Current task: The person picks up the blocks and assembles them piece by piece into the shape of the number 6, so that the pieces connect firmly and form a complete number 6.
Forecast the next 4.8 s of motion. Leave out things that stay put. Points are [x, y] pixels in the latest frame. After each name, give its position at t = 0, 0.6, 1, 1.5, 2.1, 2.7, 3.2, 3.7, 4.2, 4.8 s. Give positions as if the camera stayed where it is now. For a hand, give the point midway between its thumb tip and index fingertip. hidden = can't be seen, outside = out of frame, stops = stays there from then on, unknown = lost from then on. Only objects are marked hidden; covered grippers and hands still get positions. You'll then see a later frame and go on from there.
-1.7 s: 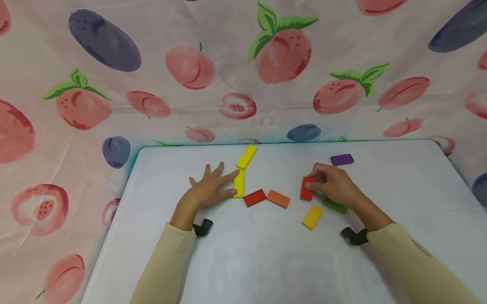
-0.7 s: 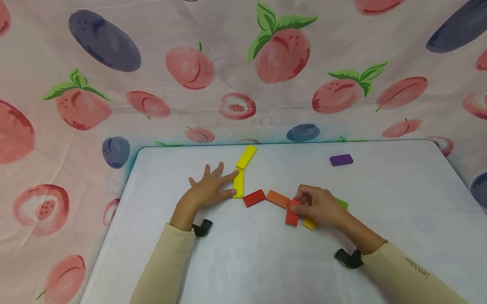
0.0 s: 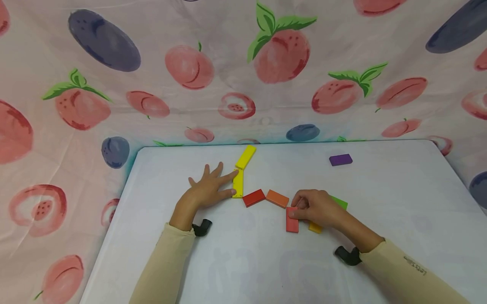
right hand: [292, 212] [293, 212] [293, 212] [293, 212] [294, 213] [294, 209] [306, 205] [315, 216] stops

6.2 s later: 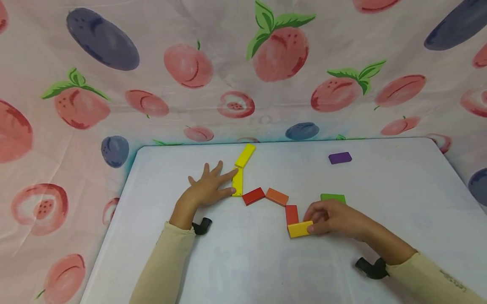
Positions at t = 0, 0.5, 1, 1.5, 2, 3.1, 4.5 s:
golden yellow rectangular block: [301, 229] [293, 234] [288, 236] [284, 239] [281, 241] stops
right hand: [306, 226] [300, 229] [295, 232] [293, 237] [290, 240] [287, 244] [285, 239]

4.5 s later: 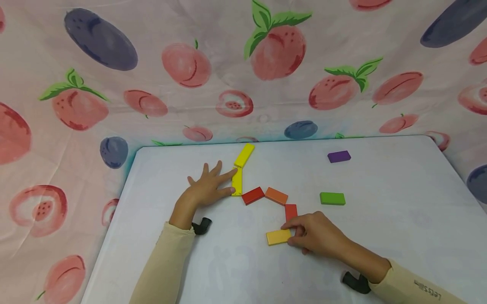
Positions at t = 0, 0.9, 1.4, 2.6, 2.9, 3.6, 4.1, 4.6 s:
right hand: [285, 237] [285, 235] [289, 230] [327, 194] [331, 194] [331, 197] [331, 200] [327, 201]

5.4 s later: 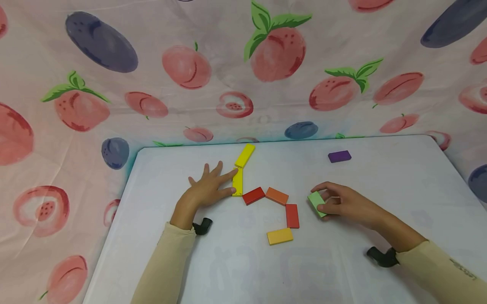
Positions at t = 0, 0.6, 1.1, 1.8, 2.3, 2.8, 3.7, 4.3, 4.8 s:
green rectangular block: [318, 204] [302, 207] [284, 210] [258, 216] [252, 222] [251, 225] [253, 228] stops
right hand: [314, 200] [300, 203] [282, 206] [256, 211] [250, 218] [249, 220] [251, 223] stops

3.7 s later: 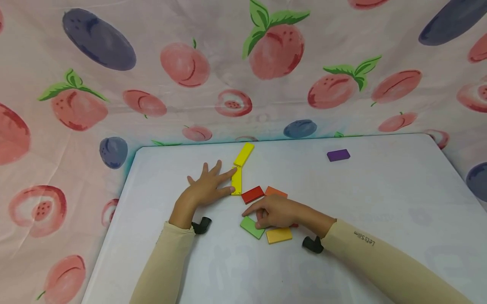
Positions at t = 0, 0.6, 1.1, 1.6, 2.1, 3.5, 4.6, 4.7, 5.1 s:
right hand: [250, 221] [250, 223] [250, 224] [250, 224] [251, 224] [286, 169] [331, 149] [332, 150] [335, 153]

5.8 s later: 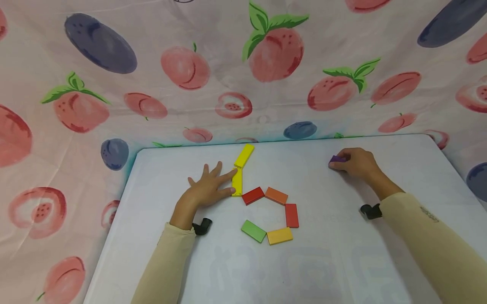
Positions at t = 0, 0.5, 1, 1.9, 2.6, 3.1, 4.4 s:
purple rectangular block: [338, 161] [319, 171] [293, 181] [264, 198] [247, 203] [240, 206] [237, 213]
right hand: [334, 162] [316, 168] [293, 179] [263, 193] [246, 199] [240, 203] [237, 208]

